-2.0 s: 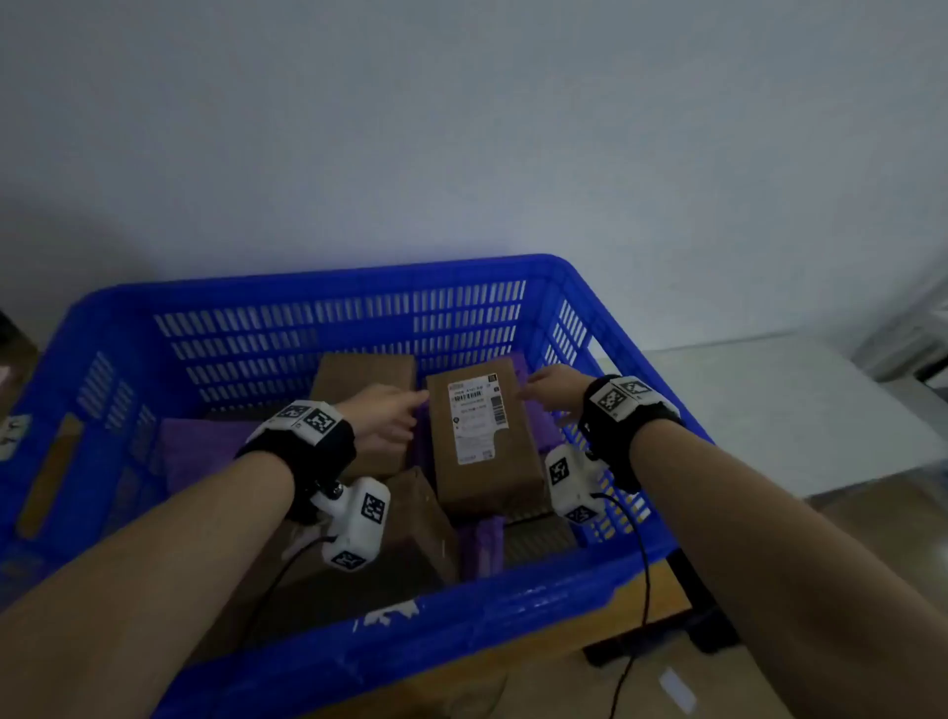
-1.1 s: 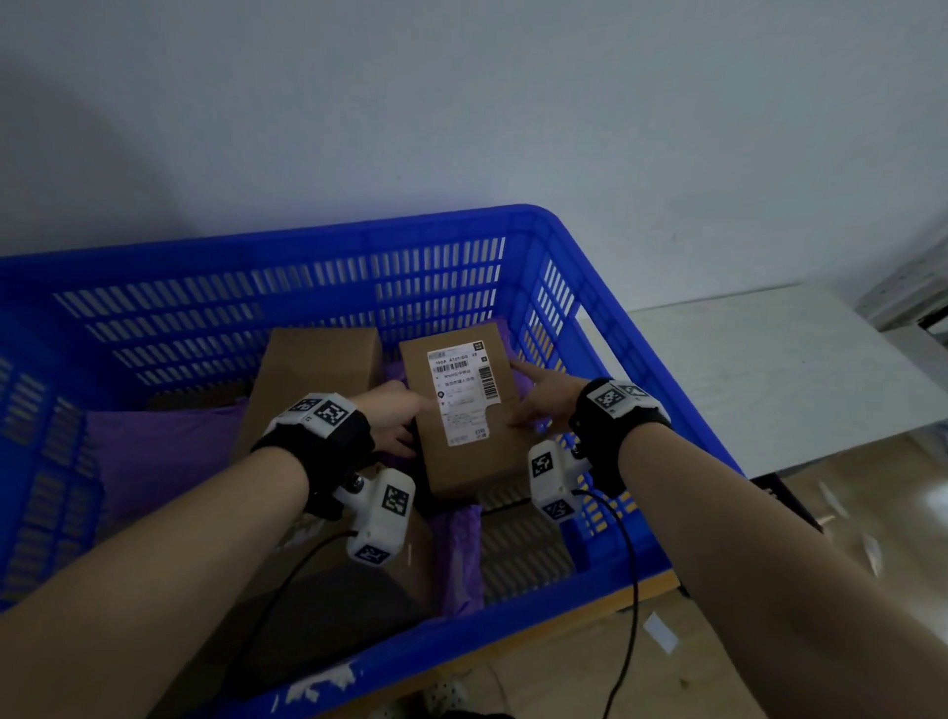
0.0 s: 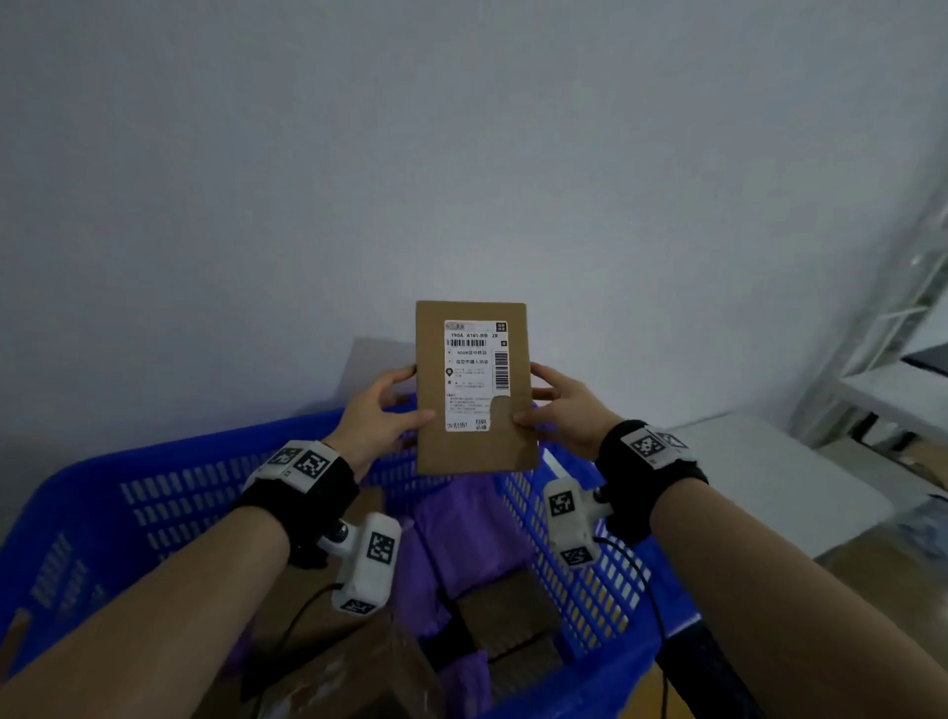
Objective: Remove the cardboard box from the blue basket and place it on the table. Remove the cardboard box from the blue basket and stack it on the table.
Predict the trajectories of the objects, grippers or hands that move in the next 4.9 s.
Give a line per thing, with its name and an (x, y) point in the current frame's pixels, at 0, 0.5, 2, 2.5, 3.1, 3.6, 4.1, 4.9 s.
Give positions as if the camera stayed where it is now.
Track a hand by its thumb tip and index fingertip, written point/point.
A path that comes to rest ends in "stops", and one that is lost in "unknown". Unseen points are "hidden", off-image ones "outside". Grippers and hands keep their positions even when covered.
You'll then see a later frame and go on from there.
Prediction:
cardboard box with white label: (474, 387) (644, 348) (689, 502) (707, 496) (693, 510) stops
cardboard box with torn label: (360, 507) (360, 507) (360, 507) (360, 507) (360, 507) (360, 507) (360, 507) (322, 553)
left hand: (437, 411)/(418, 364) (596, 372)/(568, 333) (661, 515)/(653, 497) (671, 474)/(665, 468) (668, 371)/(663, 367) (500, 381)/(499, 370) (307, 499)/(313, 483) (280, 578)/(277, 579)
right hand: (516, 423)/(516, 367) (681, 391)/(668, 349) (726, 527)/(719, 508) (738, 503)/(732, 490) (720, 391)/(709, 378) (563, 390)/(555, 373) (403, 493)/(399, 466) (367, 563)/(368, 566)

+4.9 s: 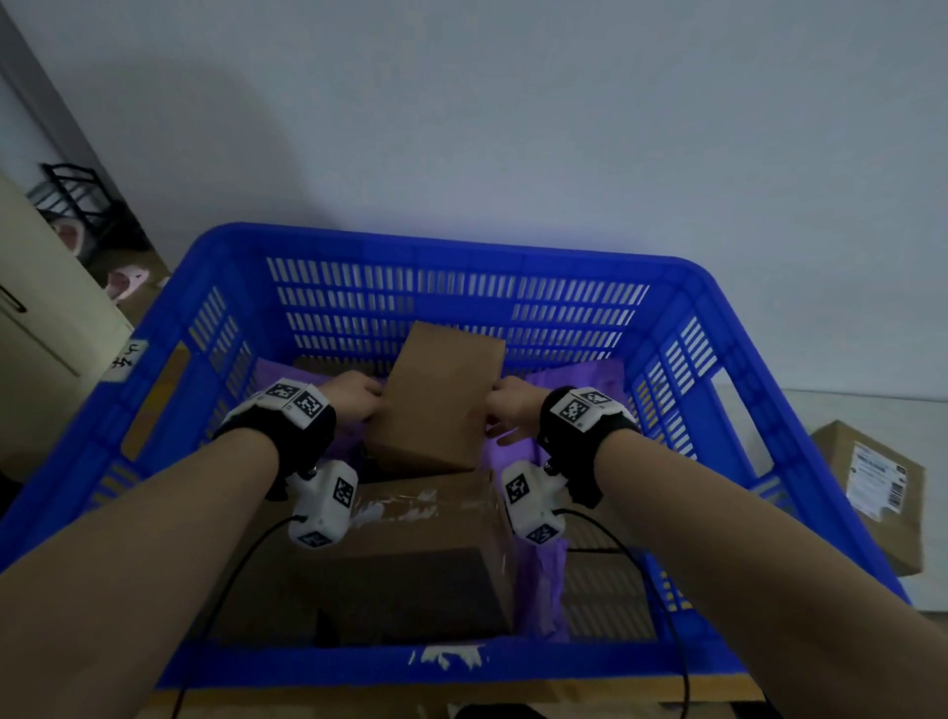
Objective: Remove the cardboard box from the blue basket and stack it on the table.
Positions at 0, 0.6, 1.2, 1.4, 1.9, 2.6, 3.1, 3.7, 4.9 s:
cardboard box with torn label: (437, 397) (462, 366) (486, 326) (494, 314) (481, 317) (498, 335) (497, 327) (534, 243) outside
left hand: (390, 400)/(387, 398) (421, 333)/(414, 318) (423, 308)/(439, 320) (417, 306)/(446, 318) (460, 315)/(416, 302) (465, 371)/(488, 201) (458, 399)/(466, 269) (455, 260)/(450, 228) outside
right hand: (474, 419)/(474, 422) (495, 371)/(499, 363) (532, 333)/(516, 352) (545, 323)/(521, 339) (553, 343)/(559, 293) (539, 426)/(546, 275) (526, 379)/(542, 243) (577, 330)/(612, 246) outside

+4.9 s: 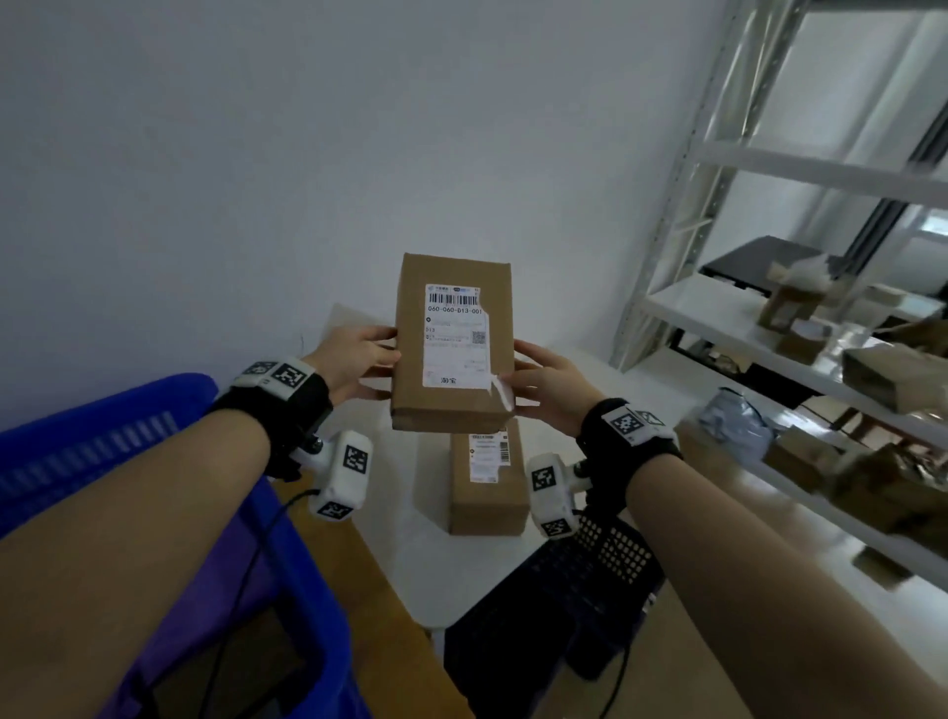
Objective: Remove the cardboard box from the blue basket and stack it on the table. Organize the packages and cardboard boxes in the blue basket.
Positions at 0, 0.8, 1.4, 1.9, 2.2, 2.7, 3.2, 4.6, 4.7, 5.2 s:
cardboard box with torn label: (453, 342) (491, 427) (494, 424) (479, 431) stops
purple mailer with '20' label: (192, 582) (192, 582) (192, 582) (192, 582) (192, 582) (192, 582) (192, 582) (198, 570) (187, 568) (74, 565)
left hand: (402, 356)/(406, 333) (456, 443)/(455, 421) (457, 424)/(454, 411) (408, 346)/(413, 333) (257, 357)/(273, 335) outside outside (127, 591)/(158, 574) (119, 589)/(149, 571) (52, 537)/(66, 557)
right hand: (501, 381)/(501, 343) (530, 451)/(526, 419) (529, 427)/(532, 407) (469, 360)/(467, 343) (351, 358)/(355, 339) (79, 500)/(103, 466) (111, 548)/(134, 515) (199, 573)/(220, 558) (183, 577)/(200, 570) (31, 607)/(58, 568)

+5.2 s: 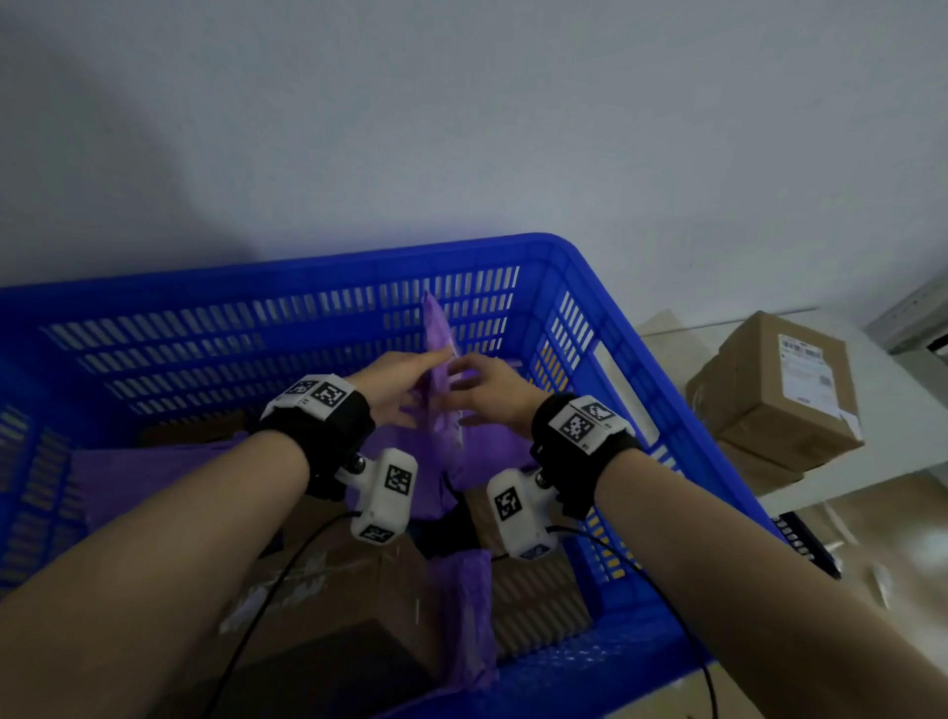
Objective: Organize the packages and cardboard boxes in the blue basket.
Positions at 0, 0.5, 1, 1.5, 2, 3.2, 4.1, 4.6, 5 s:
purple mailer with '20' label: (440, 378) (402, 393) (389, 364) (413, 374) (383, 383) (386, 424) (361, 488) stops
purple mailer with logo label: (492, 452) (492, 452) (492, 452) (492, 452) (492, 452) (475, 416) (425, 371) (394, 377) (389, 389)
left hand: (455, 354)/(458, 374) (371, 400)/(389, 380) (369, 380)/(358, 346) (398, 355)/(389, 317) (357, 392)/(353, 374) (392, 415)/(386, 417) (432, 345)/(425, 370) (401, 365)/(402, 368) (375, 364)/(381, 358)
right hand: (434, 404)/(441, 379) (445, 414)/(456, 378) (454, 385)/(459, 369) (427, 327)/(419, 305) (449, 352)/(493, 308) (508, 429)/(525, 393) (467, 396)/(459, 383) (415, 437)/(397, 390) (449, 389)/(464, 381)

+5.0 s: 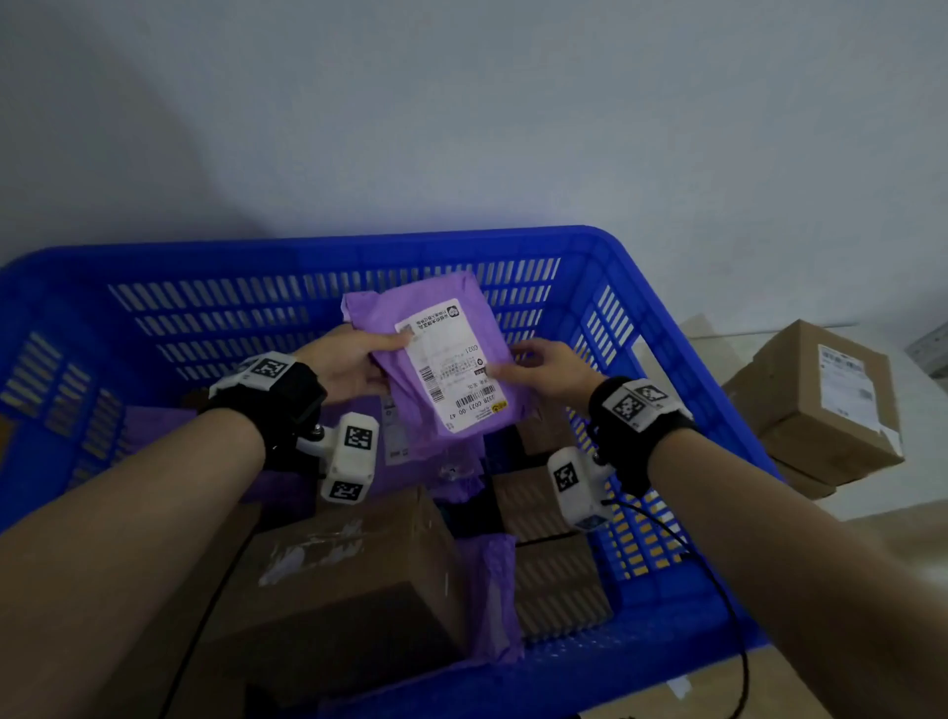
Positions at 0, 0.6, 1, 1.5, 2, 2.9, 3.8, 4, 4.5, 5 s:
purple mailer with logo label: (438, 360) (443, 299) (468, 321) (462, 344) (417, 388) (442, 400) stops
small narrow cardboard box: (542, 424) (542, 424) (542, 424) (542, 424) (542, 424) (544, 365) (524, 346) (516, 325) (490, 340) (539, 385)
left hand: (416, 342)/(422, 337) (390, 315)/(342, 281) (436, 311)/(425, 260) (426, 342)/(408, 337) (386, 390)/(385, 387) (454, 409)/(472, 395) (449, 368)/(444, 353) (455, 334)/(443, 346) (465, 356)/(453, 352) (493, 391)/(492, 358)
right hand: (486, 371)/(500, 366) (501, 331)/(511, 325) (494, 288)/(491, 285) (468, 302)/(492, 239) (446, 415)/(456, 392) (524, 426)/(555, 395) (502, 377)/(509, 384) (514, 353)/(508, 356) (522, 358)/(517, 329) (509, 402)/(544, 371)

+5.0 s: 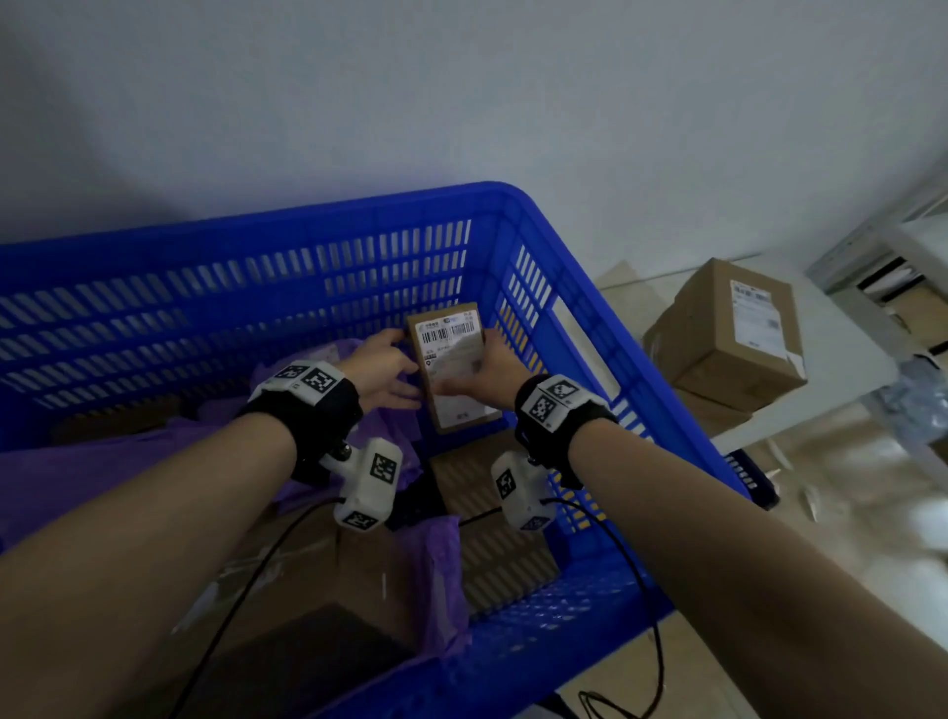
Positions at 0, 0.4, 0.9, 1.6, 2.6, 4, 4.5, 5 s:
small taped cardboard box: (470, 477) (470, 477) (470, 477) (470, 477) (476, 451) (457, 384) (489, 451) (485, 453)
left hand: (416, 374)/(413, 337) (430, 383)/(430, 354) (411, 393)/(427, 383) (427, 412)/(420, 412) (438, 438)/(424, 456) (415, 402)/(397, 369) (438, 454)/(442, 459) (446, 459)/(442, 454)
right hand: (434, 383)/(470, 343) (440, 394)/(504, 337) (432, 401)/(489, 346) (481, 388)/(499, 385) (486, 399)/(504, 402) (485, 337)/(493, 345) (488, 432)/(514, 419) (497, 458)/(507, 429)

